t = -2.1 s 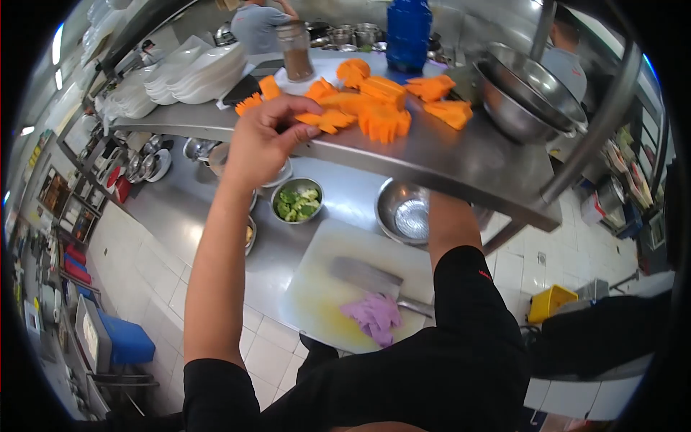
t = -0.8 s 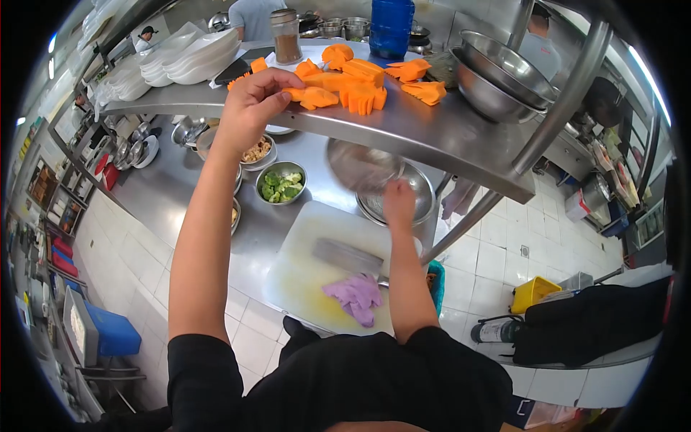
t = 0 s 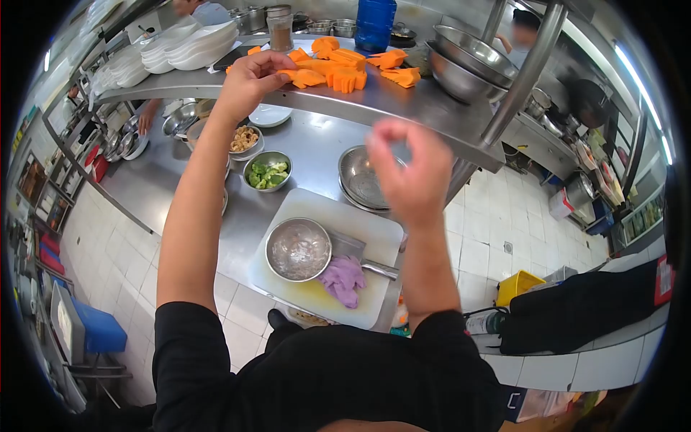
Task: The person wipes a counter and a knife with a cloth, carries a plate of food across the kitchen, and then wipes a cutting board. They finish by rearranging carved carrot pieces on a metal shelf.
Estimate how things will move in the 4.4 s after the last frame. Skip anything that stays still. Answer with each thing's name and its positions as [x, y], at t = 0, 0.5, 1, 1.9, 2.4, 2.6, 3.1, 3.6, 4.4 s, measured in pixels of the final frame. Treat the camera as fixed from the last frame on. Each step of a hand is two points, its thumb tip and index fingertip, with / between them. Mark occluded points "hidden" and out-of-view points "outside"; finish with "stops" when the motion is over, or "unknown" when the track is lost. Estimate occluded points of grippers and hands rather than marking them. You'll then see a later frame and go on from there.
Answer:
thick spiky carved carrot block: [345, 79] [349, 79] [349, 80] [358, 75] stops
left hand: [285, 77]/[292, 68] [284, 75]/[291, 67] [283, 77]/[290, 69] [334, 93]/[327, 72] [317, 89]/[311, 74] [314, 86]/[311, 71] [309, 85]/[310, 70] stops
right hand: [366, 138]/[378, 133] [345, 90]/[370, 72] [343, 98]/[365, 60] [359, 96]/[360, 49] [362, 89]/[370, 56] [367, 90]/[372, 54] [371, 90]/[372, 48] [393, 84]/[387, 45] [382, 118]/[389, 110]

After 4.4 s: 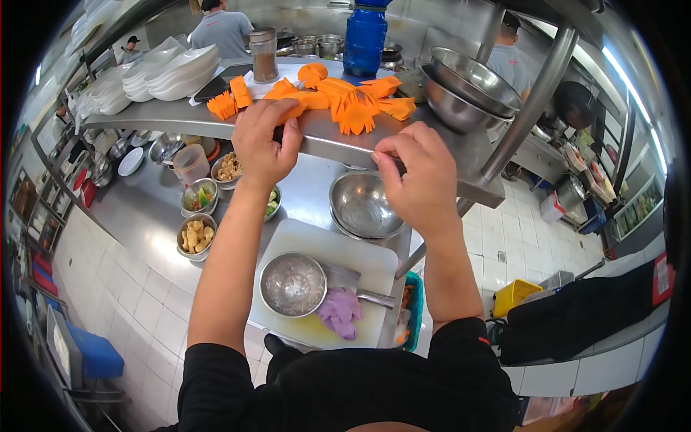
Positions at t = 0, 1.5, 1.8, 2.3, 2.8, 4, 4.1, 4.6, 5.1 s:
thick spiky carved carrot block: [354, 112] [354, 109] [349, 106] [335, 105] [334, 106] [344, 112] [344, 112] [348, 108] [347, 107]
left hand: [293, 122]/[294, 105] [293, 121]/[295, 105] [317, 118]/[309, 105] [330, 114]/[324, 93] [325, 118]/[323, 89] [311, 125]/[308, 100] [300, 128]/[300, 102] [278, 118]/[278, 103] [274, 124]/[268, 110]
right hand: [377, 160]/[385, 151] [352, 126]/[372, 97] [338, 130]/[370, 105] [340, 138]/[361, 109] [347, 133]/[361, 91] [360, 123]/[368, 93] [361, 123]/[369, 93] [362, 119]/[367, 89] [363, 121]/[373, 88]

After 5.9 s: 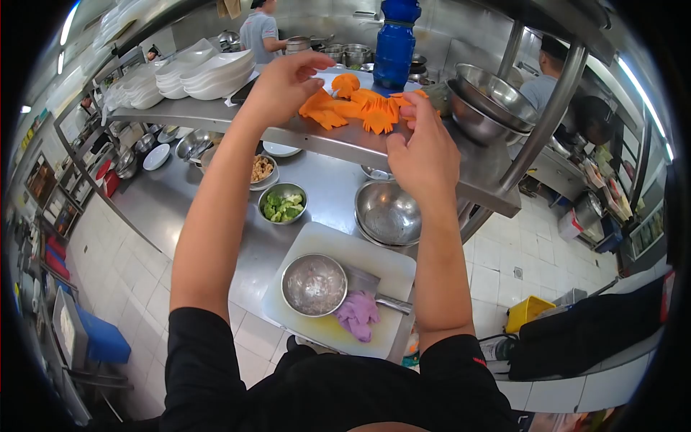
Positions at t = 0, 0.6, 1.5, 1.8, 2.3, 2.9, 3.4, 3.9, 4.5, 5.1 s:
round flower-shaped carved carrot: [345, 83] [356, 68] [346, 64] [321, 62] [318, 67] [311, 63] [310, 75] [316, 86] [320, 98] [323, 105]
left hand: [315, 81]/[326, 62] [342, 73]/[359, 59] [337, 69]/[355, 38] [322, 70]/[321, 50] [312, 68]/[299, 67] [310, 86]/[290, 67] [313, 99]/[287, 71] [316, 110]/[301, 58] [323, 128]/[309, 62] [326, 133]/[319, 76]

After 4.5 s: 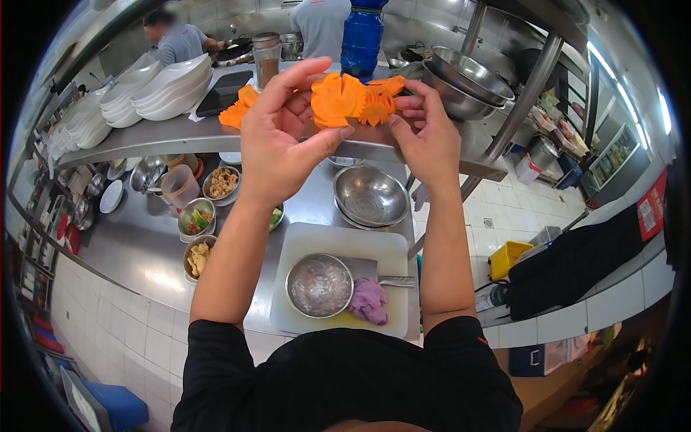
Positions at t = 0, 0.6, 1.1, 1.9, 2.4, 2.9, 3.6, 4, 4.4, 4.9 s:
round flower-shaped carved carrot: [338, 99] [338, 106] [341, 104] [331, 76] [328, 76] hidden hidden hidden [327, 76] [327, 76]
long feathered carved carrot piece: [389, 85] [389, 85] [389, 85] [389, 85] [381, 68] [352, 54] [346, 60] [347, 67] [370, 49] [378, 86]
left hand: [351, 132]/[321, 59] [346, 136]/[336, 76] [346, 133]/[340, 78] [325, 84]/[325, 62] [325, 83]/[331, 60] [346, 75]/[350, 38] [339, 81]/[336, 48] [341, 84]/[340, 52] [330, 74]/[328, 44] [310, 64]/[319, 49]
right hand: [390, 119]/[407, 85] [389, 118]/[406, 87] [392, 119]/[405, 88] [415, 87]/[418, 67] [398, 71]/[392, 58] [375, 50]/[374, 31] [366, 77]/[361, 40] [360, 73]/[357, 50] [387, 53]/[390, 39] [388, 74]/[396, 61]

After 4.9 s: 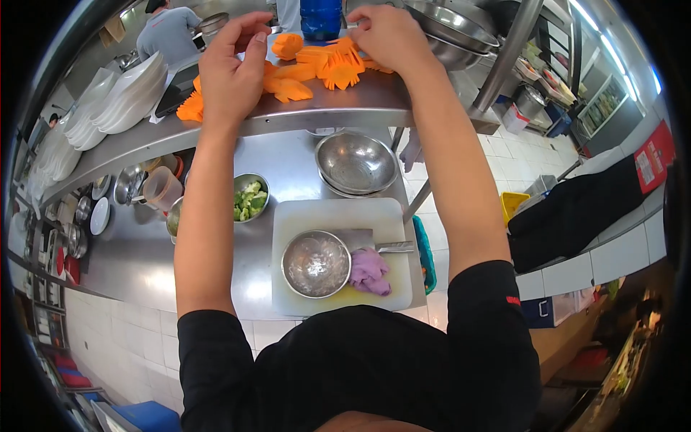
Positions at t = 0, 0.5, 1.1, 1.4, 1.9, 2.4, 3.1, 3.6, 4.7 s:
wedge-shaped carved carrot piece: [378, 66] [376, 51] [377, 73] stops
long tapered carved carrot piece: [199, 84] [199, 84] [199, 84] [199, 84] [199, 84] [207, 76] [220, 79] [218, 91] [204, 71]
left hand: [261, 36]/[269, 18] [264, 36]/[270, 21] [154, 97]/[148, 80] [204, 127]/[191, 93] [186, 98]/[194, 68] [191, 88]/[198, 69] [205, 70]/[206, 68] [199, 74]/[205, 75] [182, 71]/[187, 59]
right hand: [354, 33]/[361, 18] [383, 49]/[382, 37] [373, 64]/[375, 45] stops

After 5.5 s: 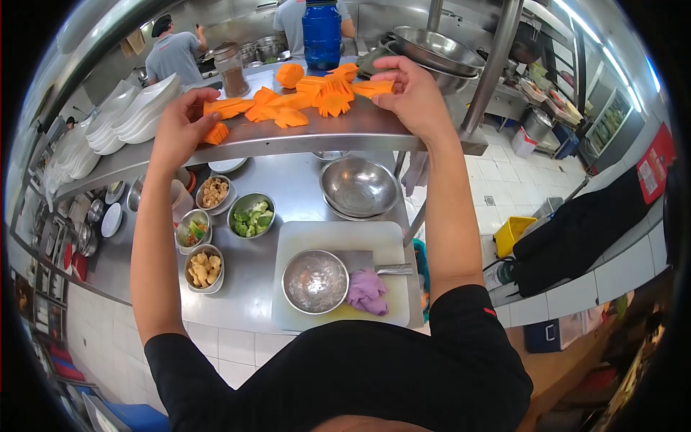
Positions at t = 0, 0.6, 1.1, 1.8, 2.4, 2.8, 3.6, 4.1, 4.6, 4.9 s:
thick spiky carved carrot block: [334, 99] [334, 99] [334, 99] [343, 93] [344, 91] [345, 92] [338, 118] stops
wing-shaped carved carrot piece: [262, 105] [262, 105] [262, 105] [261, 100] [262, 101] [263, 74] [342, 96] [341, 94] [338, 101] [338, 102]
left hand: [215, 117]/[215, 99] [215, 130]/[222, 98] [206, 135]/[221, 97] [245, 110]/[259, 90] [271, 95]/[265, 85] [255, 61]/[259, 48] [338, 85]/[339, 53] [304, 109]/[305, 75] [307, 117]/[305, 86] [308, 118]/[305, 88]
right hand: [373, 102]/[372, 70] [376, 93]/[384, 60] [364, 109]/[357, 72] [349, 105]/[344, 74] [348, 105]/[343, 73] [348, 104]/[346, 72] [349, 116]/[343, 76] [349, 114]/[347, 77] [344, 121]/[341, 81] [347, 123]/[339, 77]

